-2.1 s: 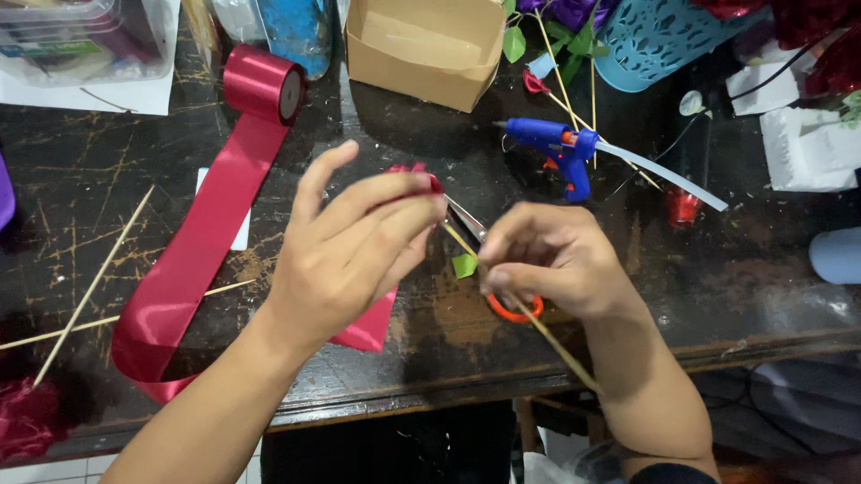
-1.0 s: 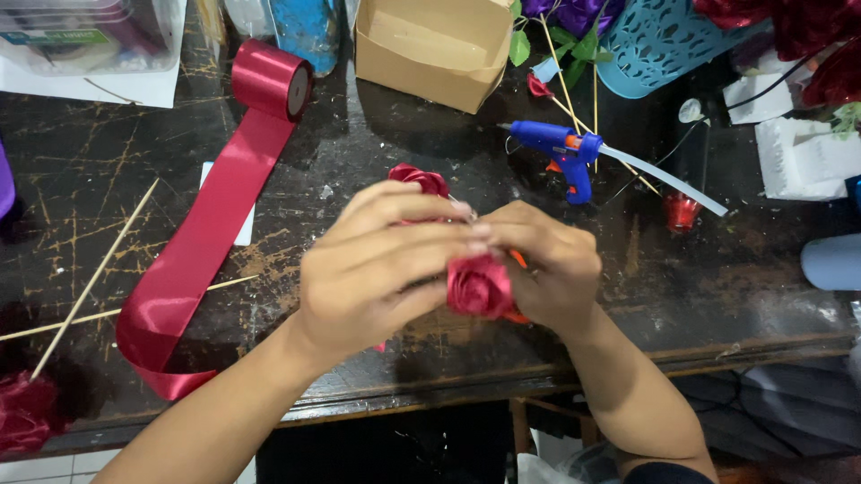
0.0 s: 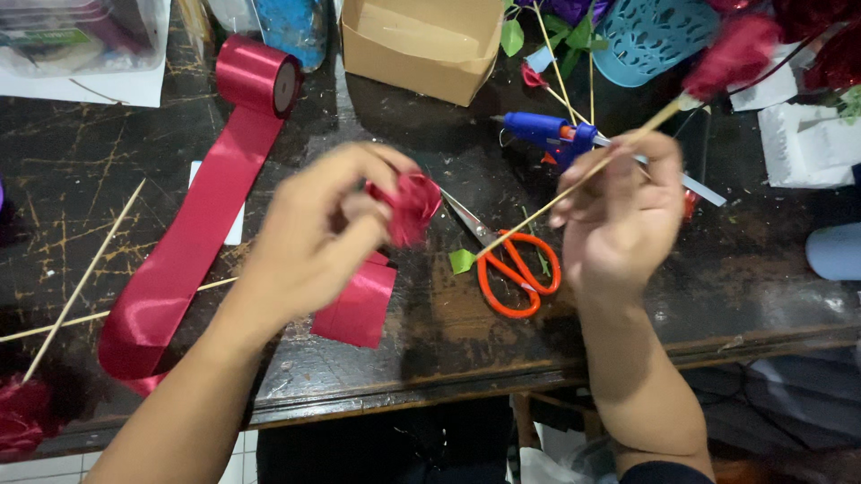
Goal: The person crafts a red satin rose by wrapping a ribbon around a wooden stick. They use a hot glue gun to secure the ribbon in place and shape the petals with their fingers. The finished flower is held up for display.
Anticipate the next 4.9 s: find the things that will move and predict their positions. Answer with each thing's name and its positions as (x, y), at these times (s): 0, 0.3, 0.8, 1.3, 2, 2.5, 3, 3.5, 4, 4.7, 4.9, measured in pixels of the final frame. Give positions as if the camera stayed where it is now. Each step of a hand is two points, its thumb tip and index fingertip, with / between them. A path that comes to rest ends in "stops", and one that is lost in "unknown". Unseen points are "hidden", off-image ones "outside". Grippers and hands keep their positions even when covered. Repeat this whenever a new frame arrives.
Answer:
red satin rose on wooden stick: (729, 56) (725, 66) (515, 75) (384, 24) (262, 124) (398, 189) (420, 221) (435, 287) (404, 267) (418, 267) (421, 269)
small red satin petal ring: (408, 207) (461, 259) (465, 247) (446, 198) (298, 136) hidden hidden hidden hidden hidden hidden
blue hot glue gun: (552, 136) (552, 136) (552, 136) (552, 136) (552, 136) (552, 136) (552, 136) (552, 136) (552, 136) (543, 232) (524, 241)
left hand: (371, 215)/(396, 210) (448, 269)/(442, 261) (468, 265)/(446, 225) (454, 231)/(429, 157) (298, 126)/(269, 71) (411, 189)/(396, 168) (456, 236)/(449, 203) (463, 249)/(465, 220) (410, 193)/(413, 179) (413, 188)/(412, 186) (417, 191)/(415, 187)
right hand: (625, 152)/(616, 154) (612, 153)/(604, 153) (486, 214)/(481, 213) (443, 233)/(441, 259) (509, 191)/(504, 193) (566, 165)/(549, 162) (578, 164)/(563, 168) (554, 164)/(547, 176) (531, 193)/(574, 210) (519, 264)/(518, 237) (501, 268)/(511, 249)

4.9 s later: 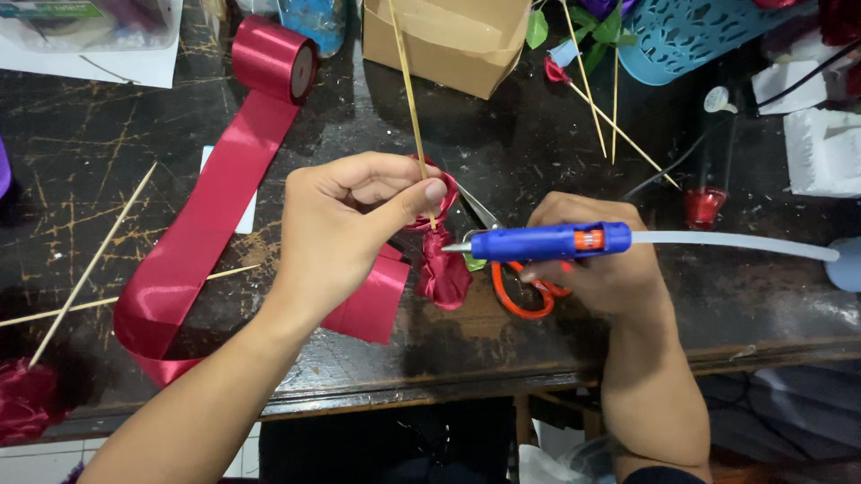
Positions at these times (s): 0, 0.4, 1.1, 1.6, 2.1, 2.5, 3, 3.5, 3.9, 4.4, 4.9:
red satin rose on wooden stick: (443, 269) (443, 269) (449, 261) (451, 257) (452, 255) (457, 252) (459, 248) (445, 264) (433, 257) (426, 283) (449, 215)
blue hot glue gun: (549, 243) (547, 241) (552, 236) (553, 235) (557, 235) (557, 234) (559, 229) (585, 146) (602, 140) stops
left hand: (442, 188)/(439, 184) (437, 187)/(440, 181) (433, 182)/(438, 168) (430, 184)/(438, 164) (425, 184)/(437, 161) (425, 184)/(438, 164) (421, 180)/(438, 165) (431, 186)/(434, 167) (437, 190)/(436, 178) (476, 243)/(468, 234) (467, 263)/(459, 152)
right hand: (522, 269)/(531, 250) (520, 263)/(525, 250) (516, 263)/(532, 251) (515, 260)/(529, 248) (517, 257)/(535, 248) (517, 259)/(548, 248) (518, 252)/(547, 240) (574, 153)/(572, 161) (576, 184)/(615, 224) (503, 234)/(484, 193) (638, 160)/(619, 156)

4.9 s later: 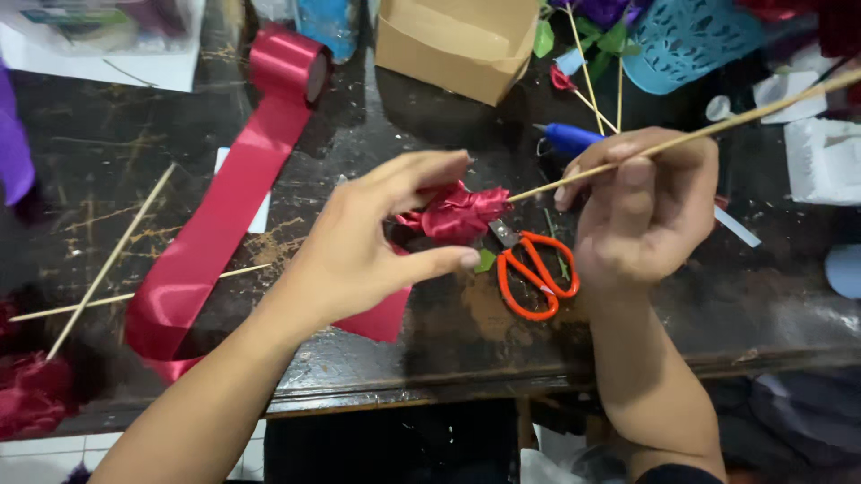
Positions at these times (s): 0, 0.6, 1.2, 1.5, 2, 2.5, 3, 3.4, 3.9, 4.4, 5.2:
red satin rose on wooden stick: (460, 215) (463, 218) (464, 221) (462, 223) (469, 218) (467, 214) (477, 212) (473, 219) (477, 230) (476, 229) (477, 239)
left hand: (478, 261)/(470, 155) (482, 246)/(481, 195) (485, 249)/(484, 199) (487, 247)/(485, 202) (478, 240)/(482, 194) (480, 236)/(481, 196) (470, 230)/(459, 204) (472, 231)/(460, 214) (477, 238)/(466, 227) (471, 227)/(428, 194) (473, 249)/(460, 203)
right hand: (644, 163)/(625, 160) (610, 186)/(602, 187) (598, 190)/(588, 192) (588, 197)/(577, 193) (596, 199)/(585, 191) (602, 212)/(597, 176) (503, 209)/(512, 200) (485, 222)/(493, 215) (485, 238)/(497, 228) (482, 233)/(498, 230) (494, 249)/(497, 222)

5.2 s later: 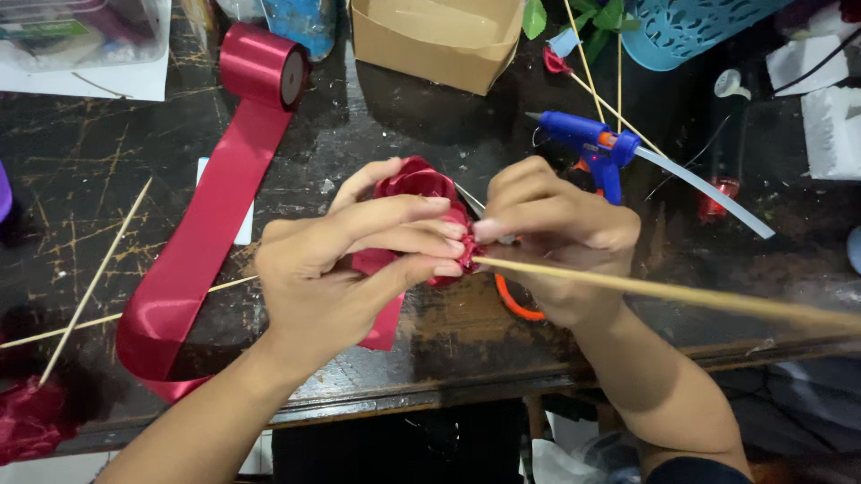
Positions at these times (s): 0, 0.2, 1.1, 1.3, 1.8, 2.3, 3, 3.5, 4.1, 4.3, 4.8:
red satin rose on wooden stick: (457, 251) (452, 247) (461, 230) (462, 230) (460, 234) (455, 250) (447, 238) (442, 230) (444, 235) (444, 237) (450, 240)
left hand: (454, 262)/(436, 215) (456, 257)/(429, 209) (465, 261)/(454, 235) (466, 246)/(462, 243) (462, 253)/(460, 246) (456, 241)/(431, 205) (446, 220)/(425, 197) (447, 219)/(420, 186) (450, 228)/(419, 194) (448, 228)/(416, 209) (448, 227)/(417, 218)
right hand: (478, 259)/(479, 231) (480, 266)/(476, 249) (477, 256)/(481, 241) (475, 254)/(483, 245) (479, 258)/(482, 247) (469, 237)/(475, 232) (459, 215)/(461, 211) (445, 208)/(450, 201) (452, 218)/(454, 203) (452, 217)/(454, 207) (455, 221)/(463, 216)

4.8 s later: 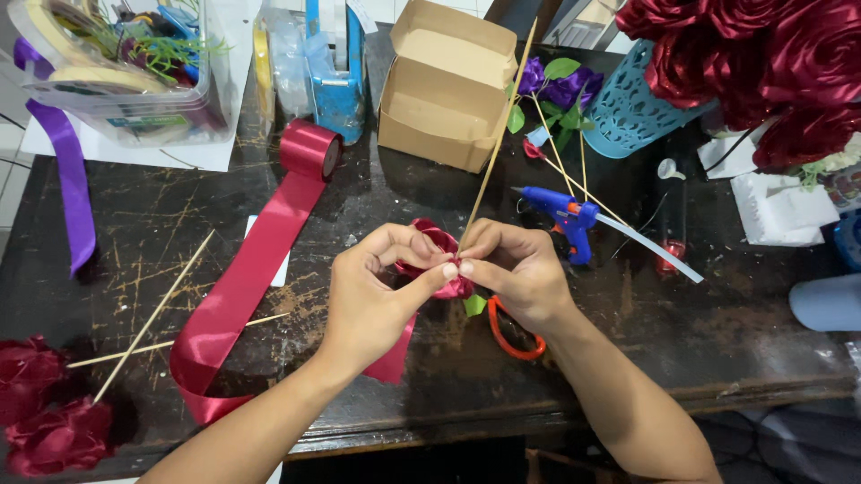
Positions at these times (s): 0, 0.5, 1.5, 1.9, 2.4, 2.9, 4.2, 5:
red satin rose on wooden stick: (453, 281) (452, 269) (456, 275) (459, 273) (456, 274) (458, 277) (413, 212) (559, 112)
left hand: (453, 269)/(429, 262) (455, 260)/(424, 247) (458, 264)/(413, 279) (457, 261)/(410, 265) (459, 268)/(416, 269) (459, 263)/(422, 263) (425, 250)/(422, 252) (416, 271)/(416, 260)
right hand: (457, 267)/(463, 264) (452, 254)/(454, 250) (455, 261)/(458, 257) (462, 266)/(470, 257) (464, 268)/(468, 254) (459, 263)/(466, 252) (470, 295)/(469, 292) (521, 207)/(523, 195)

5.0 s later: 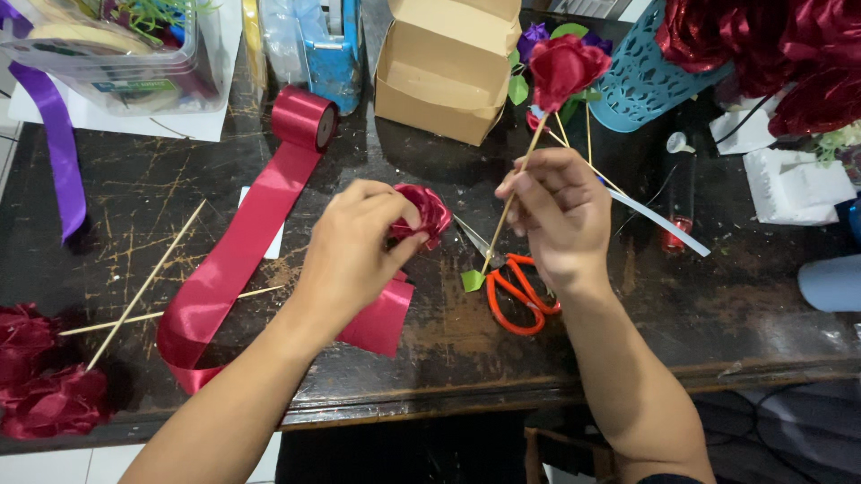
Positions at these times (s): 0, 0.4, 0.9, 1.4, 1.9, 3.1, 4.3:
red satin rose on wooden stick: (562, 70) (697, 80) (641, 86) (576, 83) (341, 44) (431, 242) (431, 233)
wide red satin petal ring: (421, 215) (430, 208) (462, 241) (465, 272) (439, 220) (429, 247) hidden
left hand: (412, 242)/(412, 230) (418, 227)/(421, 215) (451, 261)/(457, 244) (469, 262)/(468, 251) (422, 209)/(409, 199) (470, 269)/(457, 204) (457, 255)/(440, 209)
right hand: (520, 174)/(523, 161) (606, 147)/(602, 139) (550, 166)/(553, 157) (520, 180)/(521, 171) (483, 210)/(448, 198) (574, 174)/(548, 187) (573, 174)/(550, 184)

